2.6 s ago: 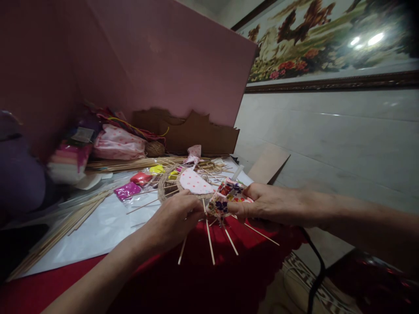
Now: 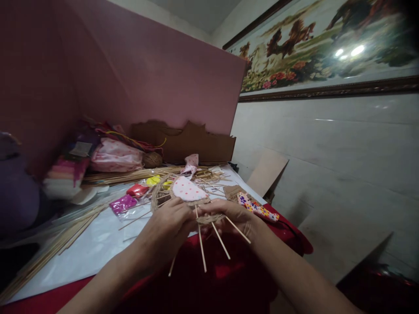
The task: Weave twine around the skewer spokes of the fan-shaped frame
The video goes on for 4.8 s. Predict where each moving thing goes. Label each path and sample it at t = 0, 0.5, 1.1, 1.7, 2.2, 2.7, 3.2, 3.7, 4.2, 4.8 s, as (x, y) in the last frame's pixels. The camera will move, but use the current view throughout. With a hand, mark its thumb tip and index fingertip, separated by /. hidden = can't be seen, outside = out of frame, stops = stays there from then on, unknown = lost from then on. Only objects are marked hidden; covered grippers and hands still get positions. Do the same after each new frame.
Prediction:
fan-shaped skewer and twine frame: (187, 199) (187, 196) (188, 196) (190, 194) (190, 193) (190, 192) (190, 191) (191, 190) (193, 184) (208, 173)
left hand: (194, 217)/(194, 228) (195, 219)/(197, 226) (194, 219)/(201, 225) (195, 218)/(199, 226) (198, 218)/(203, 222) (196, 217)/(201, 225) (196, 216)/(200, 222) (194, 215)/(199, 222) (193, 214)/(201, 220) (197, 222)/(183, 243)
right hand: (200, 208)/(194, 216) (199, 208)/(196, 214) (199, 208)/(197, 213) (200, 205)/(193, 212) (200, 204)/(193, 211) (200, 205)/(193, 211) (201, 204)/(193, 210) (202, 208)/(194, 208) (200, 221)/(196, 208) (206, 203)/(206, 192)

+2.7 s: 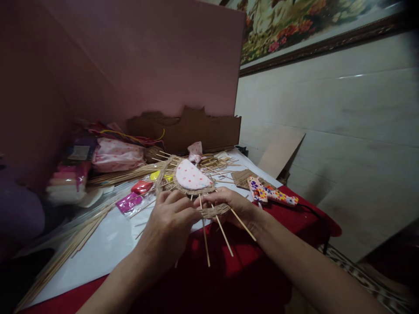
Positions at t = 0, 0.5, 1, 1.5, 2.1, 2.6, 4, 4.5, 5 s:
fan-shaped skewer and twine frame: (189, 186) (189, 184) (190, 183) (192, 176) (207, 161) (207, 157) (201, 153) (200, 154) (196, 161)
left hand: (197, 212)/(205, 220) (198, 211)/(203, 217) (196, 211)/(202, 217) (194, 209)/(204, 215) (199, 218)/(185, 243) (198, 203)/(198, 207) (197, 200)/(195, 210) (197, 200)/(193, 212) (196, 202)/(192, 217)
right hand: (203, 198)/(196, 205) (203, 197)/(195, 204) (204, 202)/(196, 202) (203, 216)/(198, 202) (209, 195)/(208, 183) (210, 194)/(210, 181) (199, 202)/(201, 191) (199, 203)/(200, 193) (197, 206)/(198, 194)

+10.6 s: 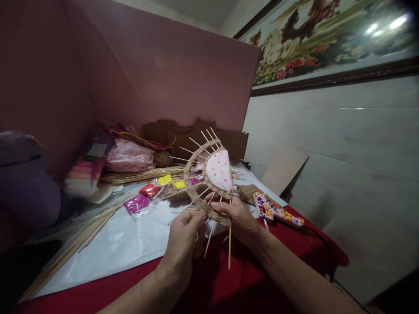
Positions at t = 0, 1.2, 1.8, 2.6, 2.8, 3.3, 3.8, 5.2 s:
fan-shaped skewer and twine frame: (209, 175) (211, 174) (211, 174) (209, 181) (209, 179) (218, 168) (226, 165) (206, 143)
left hand: (208, 208)/(204, 223) (216, 217)/(213, 236) (215, 217)/(213, 238) (215, 212)/(209, 234) (216, 213)/(210, 234) (208, 204)/(213, 214) (184, 197)/(174, 208) (197, 209)/(192, 212)
right hand: (212, 205)/(208, 201) (213, 203)/(210, 199) (213, 204)/(209, 199) (221, 188)/(208, 199) (220, 190)/(208, 198) (221, 191)/(214, 190) (223, 188)/(217, 185) (186, 159)/(187, 152)

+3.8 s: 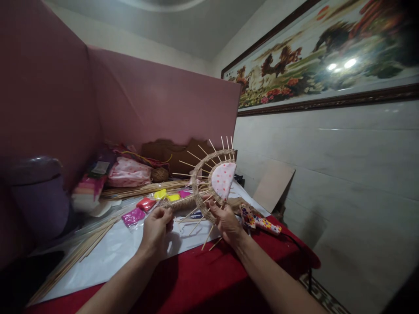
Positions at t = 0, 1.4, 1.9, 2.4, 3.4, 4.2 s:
fan-shaped skewer and twine frame: (213, 181) (197, 162) (198, 165) (181, 168) (169, 189) (170, 191)
left hand: (177, 208)/(169, 218) (188, 218)/(184, 221) (189, 184)/(199, 189) (184, 174)/(182, 171) (183, 194)/(186, 194) (182, 199)/(181, 194)
right hand: (210, 200)/(206, 197) (180, 176)/(181, 169) (162, 190)/(162, 185) (162, 196)/(161, 191) (194, 194)/(192, 202) (209, 199)/(206, 188)

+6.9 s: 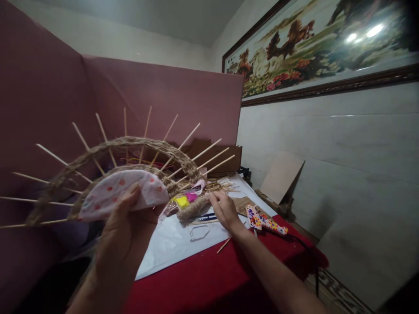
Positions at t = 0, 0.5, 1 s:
fan-shaped skewer and twine frame: (119, 179) (71, 181) (76, 182)
left hand: (141, 186)/(139, 176) (111, 184)/(103, 170) (111, 185)/(103, 175)
right hand: (209, 195)/(208, 203) (205, 142)/(196, 148) (211, 130)/(206, 144)

